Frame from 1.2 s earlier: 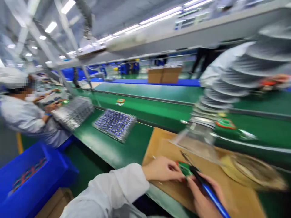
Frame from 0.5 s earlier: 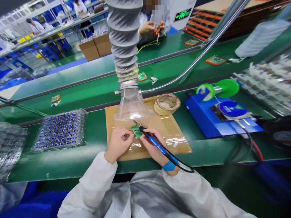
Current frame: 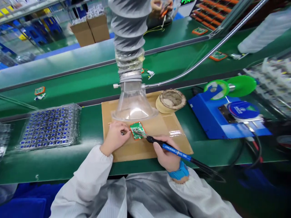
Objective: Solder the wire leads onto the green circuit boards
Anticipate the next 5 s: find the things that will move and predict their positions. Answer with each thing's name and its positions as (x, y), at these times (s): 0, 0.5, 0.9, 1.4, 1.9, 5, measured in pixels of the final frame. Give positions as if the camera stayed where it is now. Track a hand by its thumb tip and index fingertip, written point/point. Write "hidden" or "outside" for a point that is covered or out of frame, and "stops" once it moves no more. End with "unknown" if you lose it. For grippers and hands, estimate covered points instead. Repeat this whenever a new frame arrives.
blue soldering iron: (166, 147) (163, 147) (162, 147) (162, 147) (165, 148) (189, 146)
green circuit board in orange housing: (138, 131) (135, 130) (135, 130) (135, 130) (136, 131) (49, 99)
green circuit board in orange housing: (145, 68) (145, 68) (145, 68) (145, 68) (145, 68) (124, 123)
left hand: (129, 131)/(129, 135) (128, 133)/(127, 136) (128, 133)/(127, 137) (127, 133)/(127, 136) (128, 133)/(127, 137) (116, 129)/(117, 130)
right hand: (154, 142)/(154, 140) (150, 142)/(150, 140) (150, 143)/(150, 141) (150, 143)/(150, 141) (153, 143)/(153, 141) (178, 138)/(178, 133)

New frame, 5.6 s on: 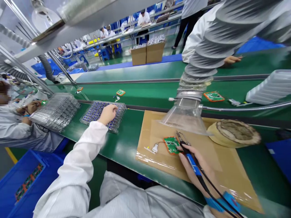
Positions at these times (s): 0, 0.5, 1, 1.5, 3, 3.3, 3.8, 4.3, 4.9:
blue soldering iron: (191, 160) (189, 161) (198, 160) (197, 159) (211, 174) (208, 173) (208, 173) (210, 175) (250, 187)
green circuit board in orange housing: (172, 145) (174, 148) (175, 146) (174, 144) (171, 149) (171, 149) (171, 150) stops
left hand: (115, 111)/(118, 111) (112, 111)/(112, 112) (162, 139)/(154, 139) (176, 155)/(173, 155) (163, 144)/(161, 147) (163, 144)/(162, 148) (163, 145)/(162, 147) (163, 144)/(162, 147) (163, 147)/(162, 148)
right hand: (179, 154)/(182, 144) (178, 157)/(179, 147) (185, 153)/(187, 147) (178, 150)/(184, 145) (192, 162)/(192, 160) (191, 161)/(193, 160) (191, 162)/(193, 161) (192, 162)/(193, 161) (226, 170)/(227, 169)

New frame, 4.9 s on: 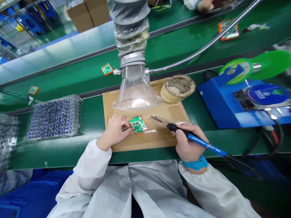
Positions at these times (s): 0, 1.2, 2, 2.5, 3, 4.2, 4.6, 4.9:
blue soldering iron: (191, 137) (196, 142) (156, 138) (149, 139) (154, 137) (168, 137) (164, 142) (164, 142)
green circuit board in orange housing: (138, 124) (74, 76) stops
green circuit board in orange housing: (107, 69) (101, 70) (127, 133) (128, 139) (125, 146) (137, 130) stops
left hand: (129, 129)/(128, 131) (105, 81)/(104, 82) (87, 123)/(94, 119) (65, 121)/(66, 122) (122, 134)/(121, 135) (127, 128)/(126, 132) stops
right hand: (175, 130)/(176, 128) (178, 135)/(180, 131) (144, 134)/(144, 123) (139, 136)/(139, 125) (144, 134)/(144, 127) (155, 132)/(155, 127) (151, 137)/(150, 135) (150, 137)/(150, 136)

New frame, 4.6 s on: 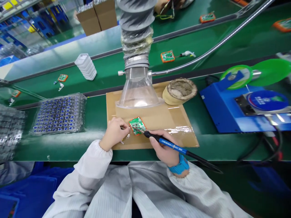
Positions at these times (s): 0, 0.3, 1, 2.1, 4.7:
blue soldering iron: (164, 142) (163, 141) (163, 142) (204, 128) (173, 126)
green circuit board in orange housing: (137, 125) (137, 126) (138, 126) (121, 126) (64, 83)
left hand: (128, 128)/(128, 132) (128, 128)/(127, 132) (128, 128)/(127, 132) (114, 117)/(111, 121) (111, 104)/(114, 102)
right hand: (151, 136)/(150, 134) (150, 136)/(150, 135) (150, 137)/(150, 135) (191, 121)/(194, 115) (163, 125)/(168, 119)

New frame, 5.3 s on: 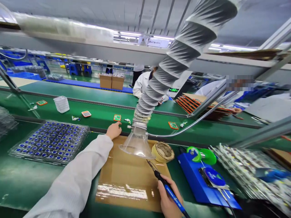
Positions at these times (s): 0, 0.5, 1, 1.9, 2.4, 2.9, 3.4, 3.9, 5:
blue soldering iron: (167, 188) (170, 190) (173, 192) (157, 189) (140, 179) (142, 181) (148, 178) (147, 174) (154, 185)
green circuit board in orange housing: (117, 118) (125, 120) (126, 164) (133, 176) (124, 174) (128, 172) (135, 165) (138, 160) (137, 162)
left hand: (120, 128)/(121, 125) (122, 123)/(121, 124) (115, 163)/(111, 165) (116, 170)/(122, 167) (69, 148)/(73, 147) (76, 148)/(75, 150) (135, 173)/(130, 172) (131, 170)/(131, 173) (124, 164)/(124, 167)
right hand: (160, 181)/(161, 177) (161, 182)/(160, 177) (166, 185)/(164, 180) (148, 183)/(149, 175) (132, 174)/(134, 166) (134, 174)/(136, 166) (137, 172)/(141, 165) (135, 168)/(139, 163) (143, 178)/(143, 175)

